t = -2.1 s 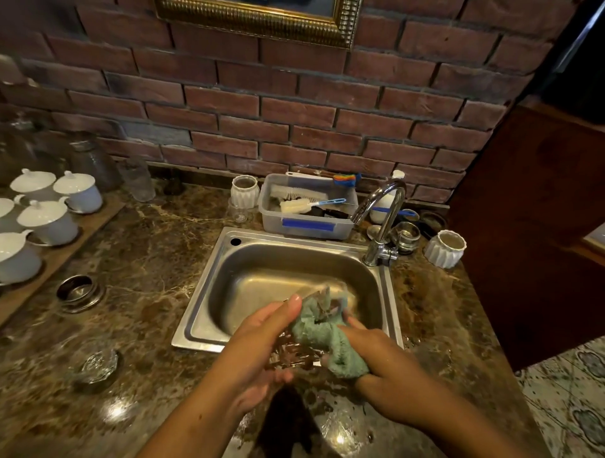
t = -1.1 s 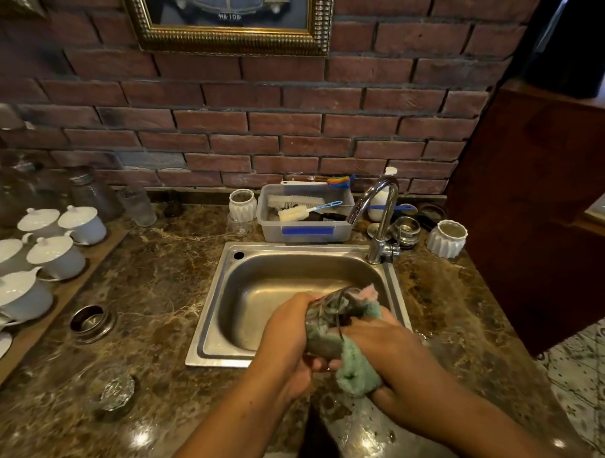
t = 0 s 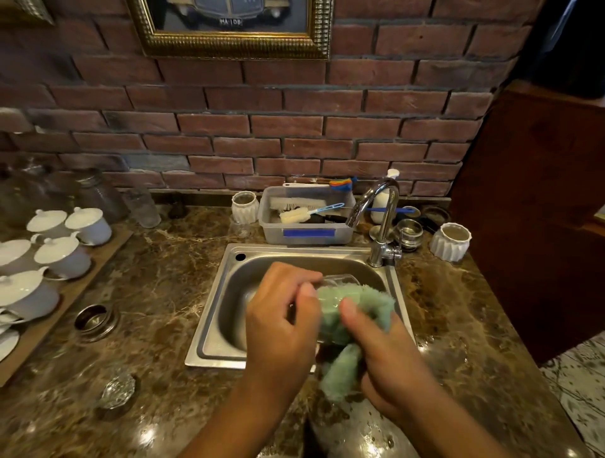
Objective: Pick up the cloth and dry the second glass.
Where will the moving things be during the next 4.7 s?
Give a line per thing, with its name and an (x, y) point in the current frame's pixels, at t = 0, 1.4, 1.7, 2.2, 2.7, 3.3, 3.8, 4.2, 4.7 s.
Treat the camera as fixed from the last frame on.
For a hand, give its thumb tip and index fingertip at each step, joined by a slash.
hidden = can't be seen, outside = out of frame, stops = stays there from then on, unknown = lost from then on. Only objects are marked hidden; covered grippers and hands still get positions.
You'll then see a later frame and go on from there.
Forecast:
green cloth: (352, 326) (350, 343) (350, 348) (368, 335) (379, 348) (360, 334) (357, 301) (330, 380) (287, 404)
clear drinking glass: (331, 310) (323, 323) (334, 320) (339, 314) (350, 332) (335, 370) (285, 328) (304, 315) (252, 366)
left hand: (308, 280)/(325, 283) (311, 288)/(336, 303) (311, 286)/(324, 300) (327, 281)/(351, 294) (356, 321)/(351, 307) (331, 298)/(382, 319) (269, 303)/(298, 308) (332, 350)/(289, 290) (264, 396)/(229, 347)
right hand: (334, 305)/(321, 297) (319, 368)/(310, 359) (310, 368)/(304, 351) (337, 358)/(334, 351) (365, 292)/(321, 297) (338, 321)/(329, 330) (366, 272)/(359, 273) (308, 357)/(284, 347) (279, 408)/(255, 386)

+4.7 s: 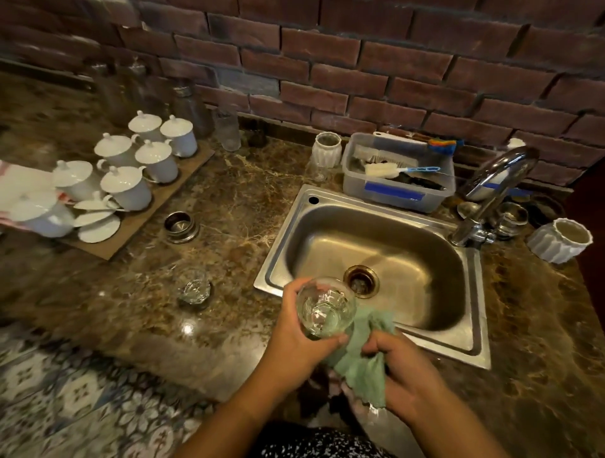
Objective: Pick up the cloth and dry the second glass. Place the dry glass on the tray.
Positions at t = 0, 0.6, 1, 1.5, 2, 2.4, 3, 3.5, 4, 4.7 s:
green cloth: (365, 354) (281, 335) (268, 317) (272, 319) (315, 326) (338, 364) (340, 380) (338, 376) stops
clear drinking glass: (326, 308) (265, 316) (252, 306) (252, 307) (242, 298) stops
left hand: (348, 341)/(318, 285) (264, 335)/(251, 289) (245, 325)/(240, 282) (248, 325)/(241, 281) (252, 320)/(222, 277) (321, 351)/(333, 349) (307, 358)/(304, 345) (322, 388)/(326, 353) (322, 387)/(328, 349) (223, 301)/(225, 288)
right hand: (359, 355)/(332, 327) (273, 329)/(265, 313) (261, 314)/(255, 303) (268, 319)/(261, 307) (314, 335)/(298, 307) (350, 368)/(327, 337) (384, 373)/(383, 366) (348, 400)/(360, 361) (345, 394)/(358, 353) (269, 327)/(279, 301)

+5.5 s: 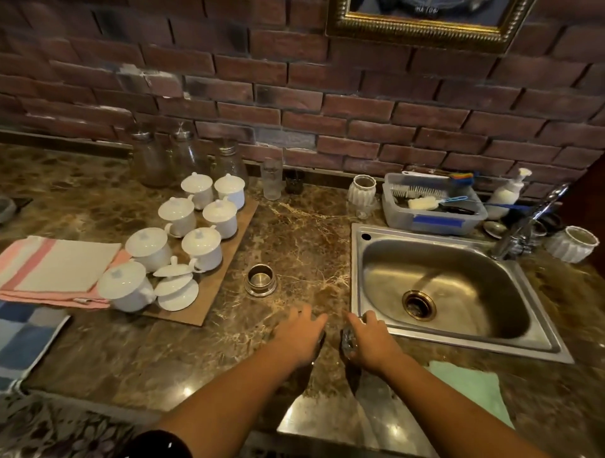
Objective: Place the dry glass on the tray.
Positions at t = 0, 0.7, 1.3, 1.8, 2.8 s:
clear drinking glass: (350, 344) (258, 343) (140, 339) (123, 340) (152, 345)
clear drinking glass: (318, 344) (206, 369) (88, 354) (71, 342) (123, 339)
left hand: (311, 347)/(323, 313) (225, 384)/(206, 347) (85, 360)/(88, 327) (62, 342)/(81, 302) (105, 354)/(128, 318)
right hand: (338, 351)/(346, 315) (261, 366)/(243, 325) (122, 364)/(118, 316) (96, 358)/(107, 310) (131, 358)/(152, 317)

